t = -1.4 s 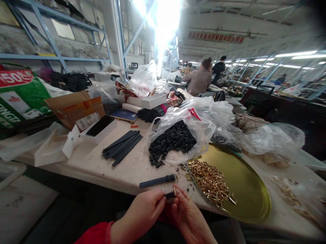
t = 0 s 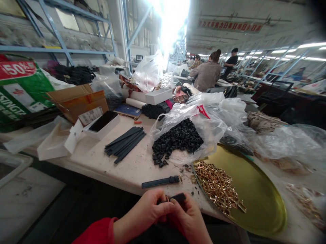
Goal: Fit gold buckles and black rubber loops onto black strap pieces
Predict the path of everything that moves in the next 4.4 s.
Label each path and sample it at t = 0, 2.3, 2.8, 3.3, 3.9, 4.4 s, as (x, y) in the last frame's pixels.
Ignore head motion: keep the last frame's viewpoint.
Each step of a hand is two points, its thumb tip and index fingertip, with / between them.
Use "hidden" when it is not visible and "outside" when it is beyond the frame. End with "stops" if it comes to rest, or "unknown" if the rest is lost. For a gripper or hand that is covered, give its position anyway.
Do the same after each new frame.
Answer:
black strap piece: (176, 199) hidden (167, 198) (169, 218) (171, 238) (167, 194)
left hand: (173, 206)/(165, 207) (164, 201)/(163, 194) (168, 202)/(169, 198) (172, 226)/(169, 220) outside/(173, 240) (168, 202)/(176, 191)

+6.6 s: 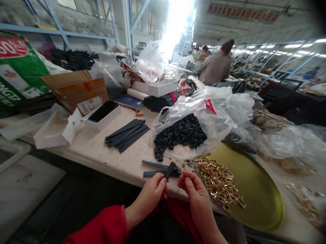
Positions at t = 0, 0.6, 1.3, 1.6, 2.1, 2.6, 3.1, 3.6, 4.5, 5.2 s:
black strap piece: (168, 174) (159, 206) (169, 196) (172, 196) (169, 215) (192, 199) (180, 206) (181, 195) (183, 172) (172, 190)
black rubber loop: (181, 175) (181, 185) (181, 198) (180, 191) (180, 198) (180, 206) hidden hidden hidden hidden
gold buckle: hidden hidden hidden hidden hidden hidden hidden hidden (208, 173) (178, 208)
left hand: (166, 177)/(167, 184) (158, 212)/(162, 214) (167, 202)/(165, 211) (170, 200)/(168, 210) (162, 213)/(161, 220) (175, 211)/(171, 217) (181, 215)/(182, 212) (181, 200)/(179, 207) (185, 176)/(181, 183) (182, 202)/(178, 202)
right hand: (187, 177)/(184, 174) (171, 212)/(172, 217) (184, 196)/(184, 196) (183, 193)/(182, 188) (180, 225)/(174, 215) (186, 204)/(186, 199) (185, 198)/(184, 211) (182, 189)/(181, 205) (208, 172)/(208, 177) (183, 208)/(180, 209)

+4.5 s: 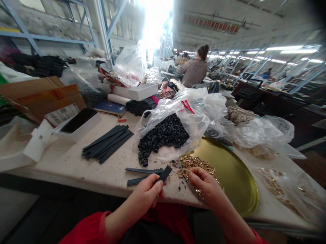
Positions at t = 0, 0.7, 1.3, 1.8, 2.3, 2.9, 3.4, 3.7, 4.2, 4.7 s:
black strap piece: (163, 177) (154, 198) (160, 205) (160, 224) (161, 214) (163, 225) (154, 193) (153, 181) (152, 185) (150, 186)
gold buckle: (189, 174) (159, 217) (168, 219) (163, 223) (155, 215) (154, 222) hidden hidden hidden hidden
left hand: (165, 181)/(162, 188) (163, 209)/(160, 210) (169, 218)/(159, 220) (158, 229)/(157, 237) (159, 222)/(156, 226) (157, 231)/(153, 237) (153, 196)/(154, 200) (154, 181)/(152, 187) (151, 187)/(149, 192) (151, 189)/(151, 193)
right hand: (188, 173)/(189, 178) (164, 216)/(161, 217) (163, 225)/(163, 213) (169, 227)/(166, 216) (161, 215)/(158, 217) (159, 228)/(161, 230) (170, 161)/(169, 165) (170, 146)/(169, 145) (176, 146)/(173, 147) (160, 183)/(156, 179)

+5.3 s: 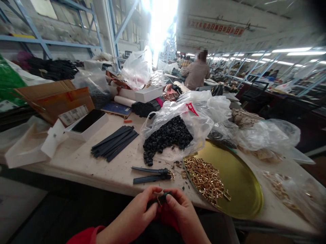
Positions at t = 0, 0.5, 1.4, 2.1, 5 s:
black strap piece: (161, 197) (156, 205) (160, 225) (160, 229) hidden
gold buckle: (159, 199) (162, 207) hidden hidden hidden
black rubber loop: (166, 196) (162, 204) (163, 224) hidden hidden
left hand: (158, 204)/(164, 193) (159, 204)/(155, 204) (162, 228)/(158, 224) (164, 233)/(159, 230) (127, 149)/(124, 148)
right hand: (168, 197)/(165, 194) (163, 206)/(159, 206) (165, 214)/(165, 218) (162, 225)/(163, 230) unknown

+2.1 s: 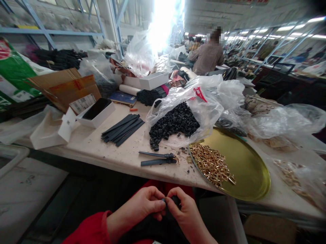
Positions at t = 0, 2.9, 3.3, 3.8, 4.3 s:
black strap piece: hidden hidden (151, 170) (154, 167) (148, 163)
left hand: (169, 204)/(164, 202) (133, 135)/(131, 134) (151, 170)/(150, 169) (159, 160)/(163, 161) (153, 153)/(157, 154)

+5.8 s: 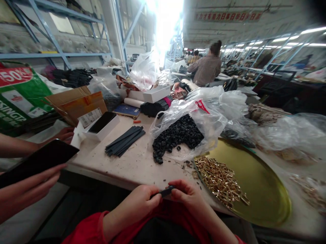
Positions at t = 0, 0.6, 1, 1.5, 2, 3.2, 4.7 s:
black strap piece: (165, 192) (169, 180) (173, 182) hidden hidden (167, 183) (181, 205)
gold buckle: hidden hidden hidden hidden hidden (171, 190) (172, 206)
left hand: (162, 195)/(161, 207) (169, 184)/(169, 192) (173, 187)/(170, 196) (170, 185)/(168, 183) unknown
right hand: (171, 191)/(170, 187) (199, 172)/(194, 169) (202, 163)/(202, 167) unknown

